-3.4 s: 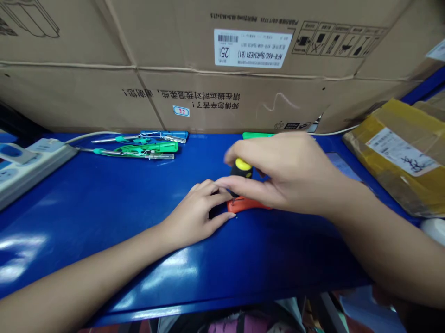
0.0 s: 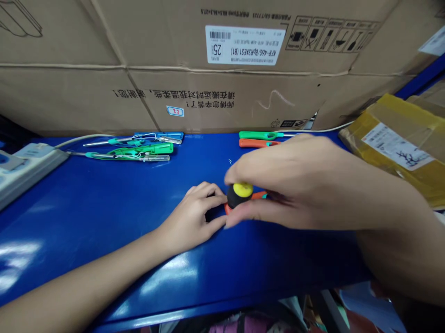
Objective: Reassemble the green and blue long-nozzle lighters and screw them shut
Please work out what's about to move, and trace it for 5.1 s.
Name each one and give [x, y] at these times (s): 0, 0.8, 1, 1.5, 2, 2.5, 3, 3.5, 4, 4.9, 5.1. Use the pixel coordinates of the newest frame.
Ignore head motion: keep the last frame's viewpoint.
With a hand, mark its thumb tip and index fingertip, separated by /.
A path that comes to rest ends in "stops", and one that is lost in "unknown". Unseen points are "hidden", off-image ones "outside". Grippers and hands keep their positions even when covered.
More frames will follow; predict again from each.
black and yellow screwdriver: [240, 193] [240, 190] [240, 185] [240, 174] [231, 190] [270, 109] [300, 114] [296, 119] [277, 147] [270, 155] [266, 157]
orange long-nozzle lighter: [258, 195] [260, 193] [261, 193] [248, 206] [255, 197] [259, 199] [261, 201] [269, 139] [268, 141] stops
left hand: [233, 216]/[234, 205] [233, 215]/[231, 209] [232, 216]/[235, 203] [233, 217]/[235, 202] [231, 213]/[228, 212] [227, 217]/[236, 201] [228, 208]/[232, 195] [230, 147]/[232, 139] unknown
right hand: [231, 204]/[241, 194] [214, 206]/[232, 188] [218, 197]/[207, 193] [214, 189]/[228, 173] [212, 212]/[241, 189] [287, 68]/[295, 108] [306, 115]/[313, 117] [302, 121]/[285, 123] [261, 147]/[259, 140] [268, 159]/[268, 156] [268, 162]/[264, 161]

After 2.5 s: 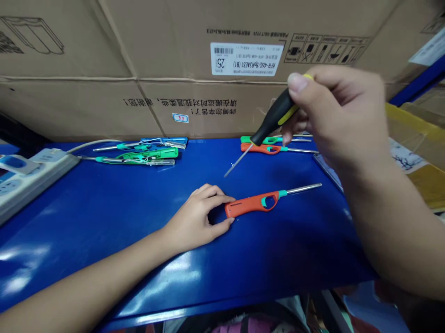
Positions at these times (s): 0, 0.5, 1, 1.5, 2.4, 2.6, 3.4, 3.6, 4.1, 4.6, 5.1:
black and yellow screwdriver: [271, 122] [299, 122] [295, 127] [278, 152] [271, 160] [268, 161] [266, 161] [266, 160] [266, 160] [267, 161] [272, 161]
orange long-nozzle lighter: [261, 202] [262, 203] [259, 148] [263, 149] [271, 150] stops
green lighter shell half: [152, 154] [152, 154] [152, 154] [152, 154] [152, 154] [152, 154] [152, 154] [152, 154] [150, 162] [159, 165] [227, 191]
green lighter shell half: hidden hidden hidden hidden hidden hidden hidden hidden [163, 158] [179, 157] [251, 185]
metal lighter nozzle with wires and gas tank: [136, 162] [136, 162] [136, 162] [136, 162] [136, 162] [136, 162] [139, 163] [143, 164] [117, 191] stops
left hand: [231, 219]/[239, 203] [231, 210]/[235, 197] [234, 152]/[235, 144] unknown
right hand: [285, 89]/[293, 121] [304, 123]/[311, 124] [301, 129]/[285, 130] [263, 151]/[261, 145] [269, 163]/[269, 160] [269, 166]/[266, 165] [268, 164]/[263, 161] [267, 164]/[262, 161] [267, 165]/[261, 163] [267, 165]/[261, 164] [241, 185]/[237, 175]

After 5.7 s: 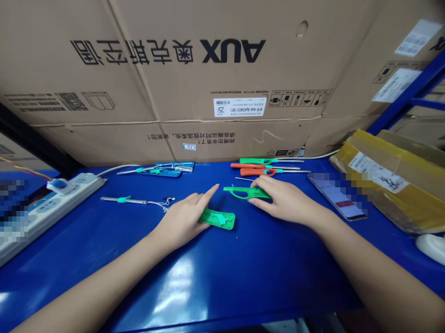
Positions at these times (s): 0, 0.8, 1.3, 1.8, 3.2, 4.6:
green lighter shell half: [214, 218] [224, 217] [226, 221] [234, 224] [208, 203] [217, 197]
green lighter shell half: [247, 192] [231, 200] [231, 200] [231, 200] [247, 204] [237, 222]
small teal lighter trigger: [218, 220] [236, 214] [239, 207] [261, 190] hidden [260, 191]
left hand: [208, 218]/[218, 188] [224, 225]/[225, 214] [228, 229]/[230, 217] [232, 235]/[235, 216] [190, 204]/[187, 199] [203, 208]/[201, 206]
right hand: [251, 201]/[252, 195] [236, 219]/[236, 210] [245, 206]/[240, 206] [260, 190]/[259, 191] [255, 209]/[248, 198] [251, 213]/[264, 216]

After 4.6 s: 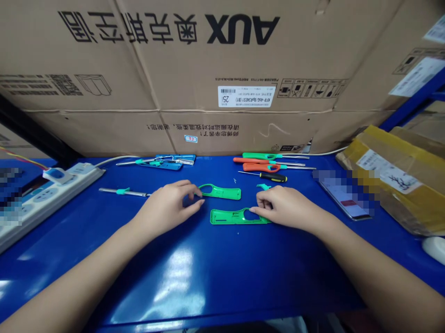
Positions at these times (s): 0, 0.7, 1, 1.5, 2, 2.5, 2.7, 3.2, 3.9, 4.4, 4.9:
green lighter shell half: [220, 192] [237, 207] [248, 193] [238, 195] [234, 201] [234, 199] [235, 199] [236, 194] stops
metal lighter nozzle with wires and gas tank: [143, 194] [143, 194] [143, 194] [143, 194] [143, 194] [143, 194] [143, 194] [143, 194] [149, 184] [232, 226] [249, 185]
left hand: [205, 202]/[202, 200] [212, 207]/[220, 205] [224, 209]/[224, 192] [218, 198]/[210, 208] [218, 211]/[221, 199] [214, 215]/[221, 208] [211, 212]/[215, 208] [213, 216]/[213, 218] [142, 185]/[147, 183] [229, 228]/[239, 224] [228, 223]/[233, 191]
right hand: [253, 209]/[267, 213] [239, 209]/[238, 198] [243, 192]/[252, 190] [247, 191]/[251, 189] [252, 197]/[253, 194] [253, 201]/[251, 203] [253, 202]/[252, 203] [251, 203]/[250, 203] [248, 202]/[247, 204] [236, 198]/[231, 193] [271, 164]/[272, 166]

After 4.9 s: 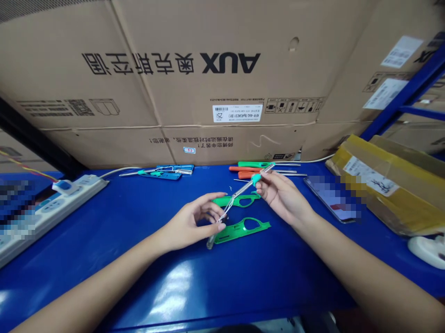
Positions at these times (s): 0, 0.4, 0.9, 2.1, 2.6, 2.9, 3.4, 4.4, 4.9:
metal lighter nozzle with wires and gas tank: [241, 191] [243, 197] [245, 214] [251, 210] [245, 214] [241, 212] [239, 214] [236, 219] [237, 222]
left hand: [223, 227]/[227, 197] [211, 212]/[217, 198] [212, 216]/[222, 212] [211, 213]/[213, 206] [216, 213]/[216, 209] [217, 215]/[219, 209] [218, 239]/[223, 213] [221, 223]/[224, 223] [221, 225]/[224, 224]
right hand: [259, 172]/[262, 174] [258, 185]/[266, 181] [260, 215]/[261, 214] [266, 200]/[265, 202] [245, 218]/[245, 215] [240, 211]/[236, 205] [238, 219]/[235, 216] [240, 224]/[230, 219] [241, 225]/[232, 222]

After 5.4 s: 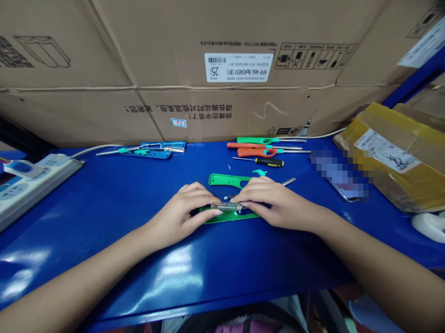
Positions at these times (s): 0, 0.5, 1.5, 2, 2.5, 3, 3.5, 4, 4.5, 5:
metal lighter nozzle with wires and gas tank: [237, 206] [240, 205] [240, 205] [236, 206] [230, 217] [233, 221] [233, 216] [240, 214] [241, 214] [249, 206]
left hand: [220, 211]/[225, 208] [219, 211]/[225, 208] [220, 212]/[225, 210] [210, 234]/[217, 202] [211, 229]/[221, 216] [213, 228]/[223, 217] [221, 219]/[226, 213] [221, 217]/[224, 214] [221, 217]/[223, 214] [221, 220]/[227, 212]
right hand: [244, 205]/[232, 206] [248, 205]/[230, 194] [242, 214]/[226, 198] [234, 212]/[231, 209] [230, 222]/[226, 220] [230, 225]/[226, 223] [234, 218]/[229, 217] [237, 214]/[232, 206] [236, 216]/[230, 205] [243, 195]/[242, 195]

